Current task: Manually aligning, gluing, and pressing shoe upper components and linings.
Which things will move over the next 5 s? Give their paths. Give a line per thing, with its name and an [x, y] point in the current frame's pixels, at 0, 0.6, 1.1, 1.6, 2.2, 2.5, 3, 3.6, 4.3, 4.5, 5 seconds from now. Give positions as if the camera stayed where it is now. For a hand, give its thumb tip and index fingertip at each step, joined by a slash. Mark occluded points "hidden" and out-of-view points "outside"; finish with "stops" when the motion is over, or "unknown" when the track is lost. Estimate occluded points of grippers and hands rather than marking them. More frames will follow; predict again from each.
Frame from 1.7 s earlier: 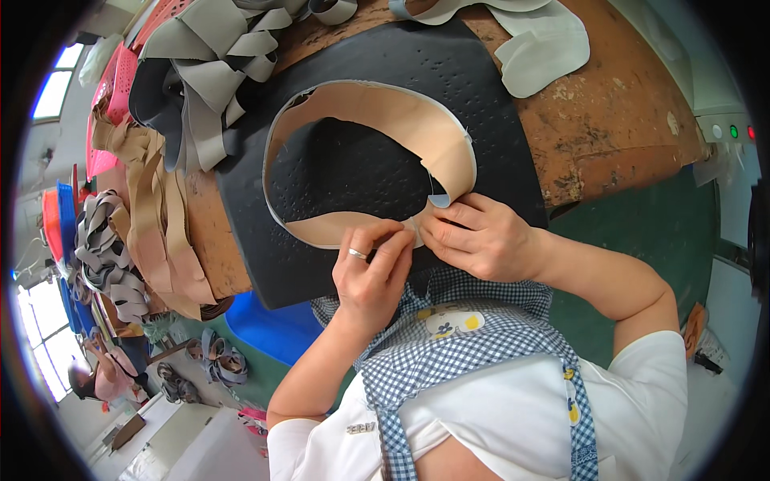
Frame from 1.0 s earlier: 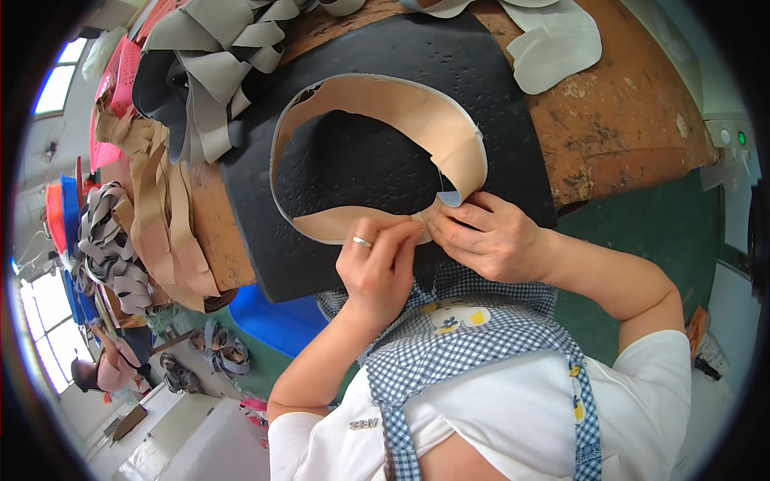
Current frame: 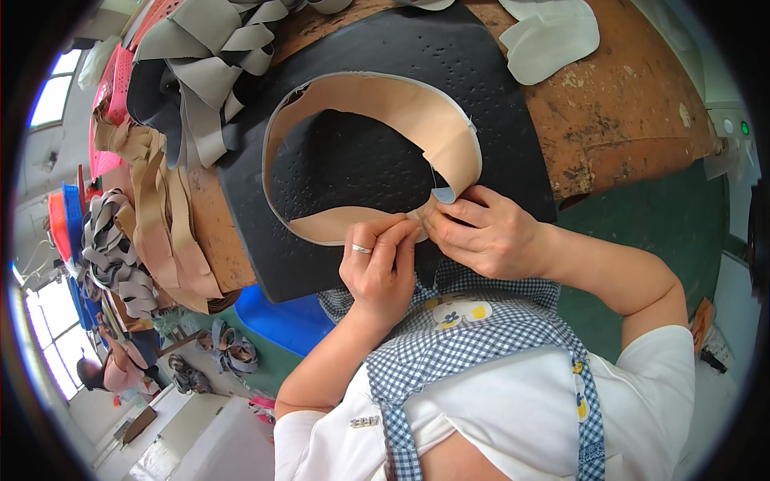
tan-lined shoe upper loop: [378, 97] [378, 95] [382, 93] [374, 92] [333, 111] [336, 121] [334, 107] [346, 87] outside outside outside
left hand: [407, 230]/[408, 223] [422, 248]/[422, 229] [424, 260]/[416, 221] [426, 266]/[431, 230] [295, 126]/[285, 131] [298, 133]/[287, 140] [264, 140]/[263, 143] [267, 142]/[263, 143] outside outside outside
right hand: [453, 242]/[439, 230] [457, 242]/[440, 227] [466, 229]/[443, 216] [481, 119]/[475, 87] [309, 100]/[317, 93] [315, 112]/[322, 112] [349, 106]/[356, 101] [380, 64]/[406, 91] [459, 130]/[453, 127] [449, 137]/[449, 133] [472, 67]/[492, 12]

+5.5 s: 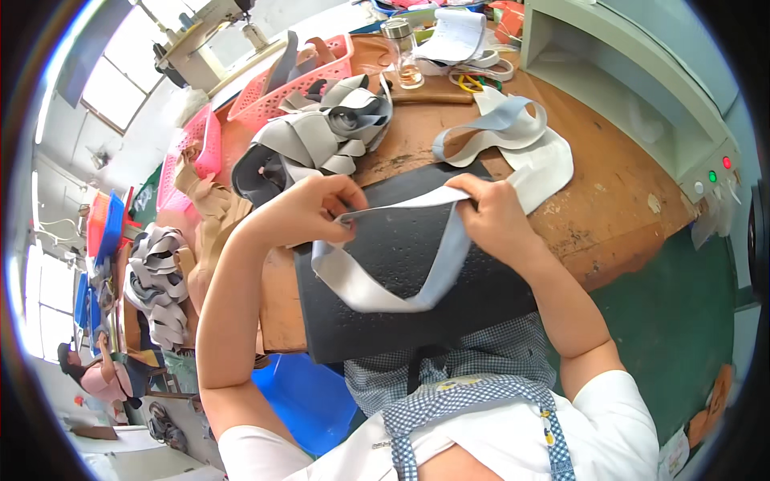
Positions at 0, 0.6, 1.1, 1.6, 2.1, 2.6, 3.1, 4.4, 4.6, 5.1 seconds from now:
grey and blue shoe upper loop: [391, 250] [431, 252] [427, 219] [396, 225] [432, 211] stops
grey and blue shoe upper loop: [491, 130] [491, 130] [491, 130] [491, 130] [491, 130] [452, 91] [472, 117] stops
white notched lining piece: hidden hidden hidden hidden hidden [512, 194] [515, 181] [532, 248] [523, 258] [534, 224]
left hand: [349, 240]/[367, 213] [370, 236]/[378, 236] [351, 164]/[365, 170] [336, 190]/[336, 191] [473, 198]/[481, 184] [401, 62]/[391, 65] [492, 178]/[489, 152] [547, 232]/[548, 215] [532, 221]/[536, 230] [522, 226]/[522, 225]
right hand: [457, 203]/[445, 192] [490, 213]/[483, 200] [467, 210]/[479, 197] [605, 154]/[603, 149] [538, 123]/[543, 119] [553, 168]/[561, 162] [510, 209]/[513, 192] [557, 224]/[552, 227] [539, 225]/[537, 226] [536, 239]/[557, 205]

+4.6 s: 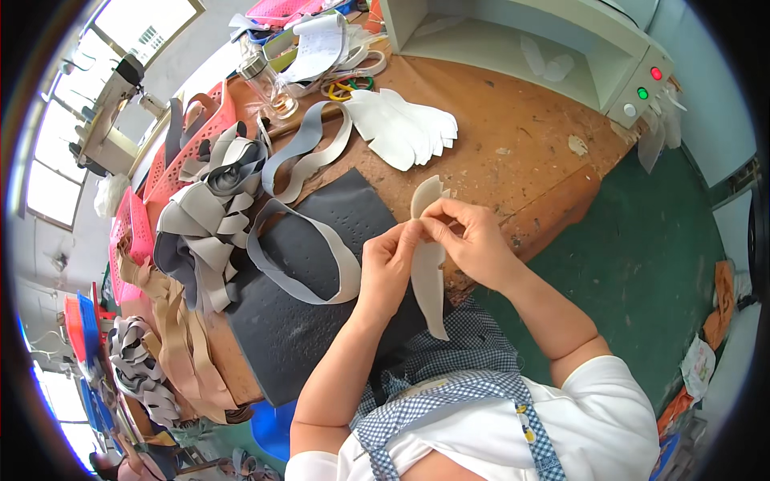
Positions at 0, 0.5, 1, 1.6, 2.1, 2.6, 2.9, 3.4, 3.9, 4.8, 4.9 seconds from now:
white notched lining piece: hidden hidden hidden hidden hidden hidden hidden hidden [589, 224] [516, 40] [514, 46]
white notched lining piece: hidden hidden hidden hidden hidden hidden hidden hidden [362, 200] [382, 244] [381, 241]
white notched lining piece: [428, 259] [431, 220] [463, 237] [459, 271] [460, 271] [384, 201] [324, 186] [434, 200] stops
left hand: [416, 223]/[430, 228] [410, 231]/[413, 227] [399, 228]/[417, 233] [418, 227]/[416, 226] [452, 226]/[444, 219] [330, 206]/[343, 210] [297, 184]/[301, 183] [484, 195]/[481, 209] [289, 166]/[308, 178] [351, 249]/[344, 232] [355, 245]/[348, 230]
right hand: [425, 226]/[425, 226] [427, 240]/[441, 196] [431, 249]/[433, 214] [460, 228]/[459, 224] [461, 224]/[458, 232] [541, 179]/[535, 179] [610, 169]/[603, 165] [514, 211]/[517, 210] [671, 223]/[670, 220] [507, 51]/[509, 51] [506, 57]/[508, 57]

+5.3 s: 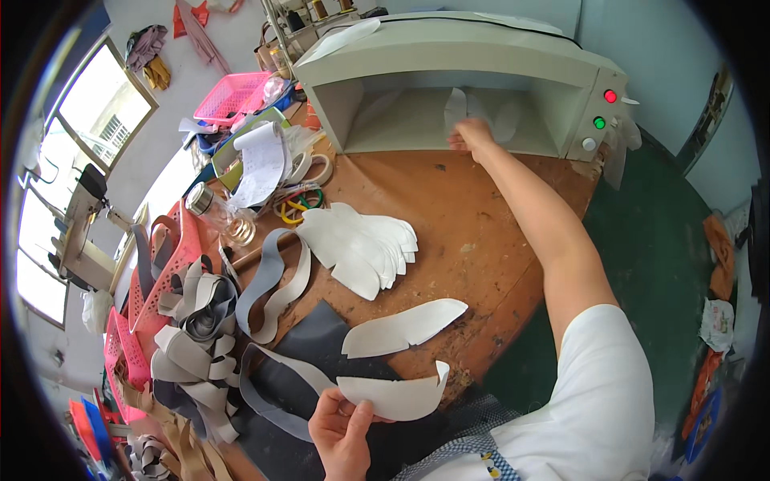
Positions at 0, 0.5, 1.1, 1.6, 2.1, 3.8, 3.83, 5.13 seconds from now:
white notched lining piece: [456, 108] [415, 118] stops
white notched lining piece: [397, 396] [425, 242] [450, 103] [458, 104] [473, 85] [441, 115] stops
white notched lining piece: [404, 329] [404, 329] [404, 329] [404, 329] [404, 329] [404, 329] [387, 328] [420, 424]
left hand: [363, 403]/[356, 388] [397, 381]/[380, 356] [443, 391]/[446, 382] [445, 392]/[447, 383] [444, 393]/[447, 385] [442, 386]/[446, 381] [442, 386]/[446, 381] [376, 368]/[383, 370]
right hand: [451, 131]/[447, 134] [444, 248]/[427, 231] [418, 120]/[427, 117] [458, 126]/[462, 122] [477, 78]/[478, 72] [414, 303]/[413, 286] [419, 316]/[418, 297] [401, 374]/[398, 361]

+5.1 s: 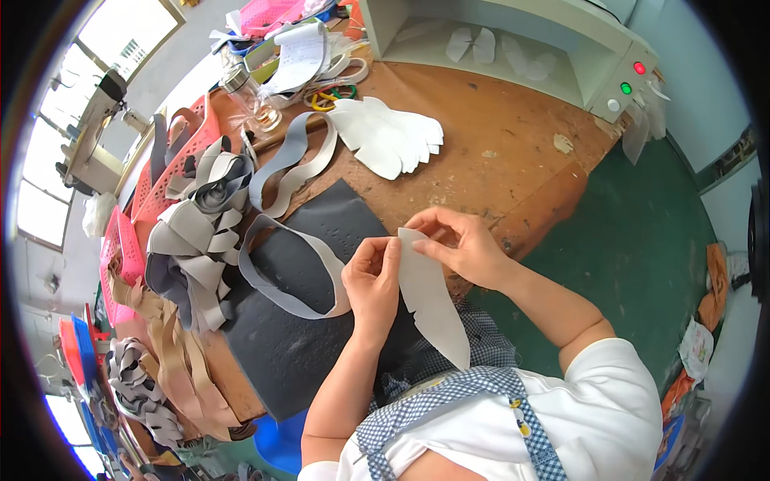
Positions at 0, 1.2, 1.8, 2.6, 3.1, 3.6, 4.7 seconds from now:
white notched lining piece: [431, 298] [562, 130] [565, 67] [571, 69] stops
white notched lining piece: [431, 298] [434, 171] stops
left hand: [392, 240]/[397, 246] [371, 191]/[350, 182] [427, 257]/[430, 251] [435, 264]/[438, 260] [433, 264]/[436, 261] unknown
right hand: [416, 249]/[415, 236] [591, 157]/[595, 149] [563, 92]/[560, 89] [538, 81]/[541, 80] [537, 85]/[536, 86] [534, 84]/[534, 84] [531, 78]/[531, 78]

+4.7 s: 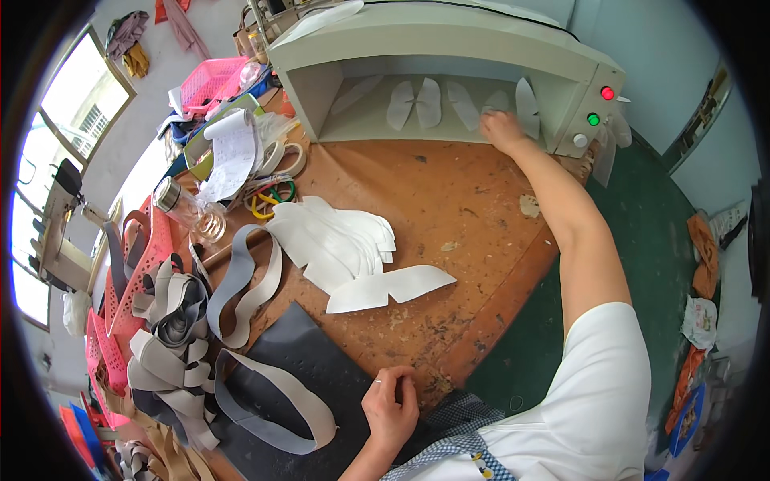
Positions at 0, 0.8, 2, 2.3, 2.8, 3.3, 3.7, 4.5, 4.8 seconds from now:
grey and blue shoe upper loop: [274, 400] [274, 400] [274, 400] [272, 400] [261, 411] stops
translucent white notched lining piece: [496, 105] [454, 440] [368, 430] [351, 443] [312, 440] [311, 438] [302, 437] [302, 443] [309, 447]
left hand: [404, 377]/[406, 376] [449, 404]/[419, 376] [321, 457]/[301, 449] [318, 430]/[313, 421] [302, 446]/[312, 427] [303, 449]/[313, 428] [311, 453]/[309, 433] [308, 453]/[307, 434] [316, 457]/[312, 436]
right hand: [483, 127]/[482, 126] [496, 353]/[494, 350] [378, 416]/[366, 403] [358, 443]/[344, 413] [323, 442]/[310, 416] [319, 442]/[306, 416] [310, 439]/[306, 420] [311, 433]/[302, 416] [299, 429]/[290, 402]

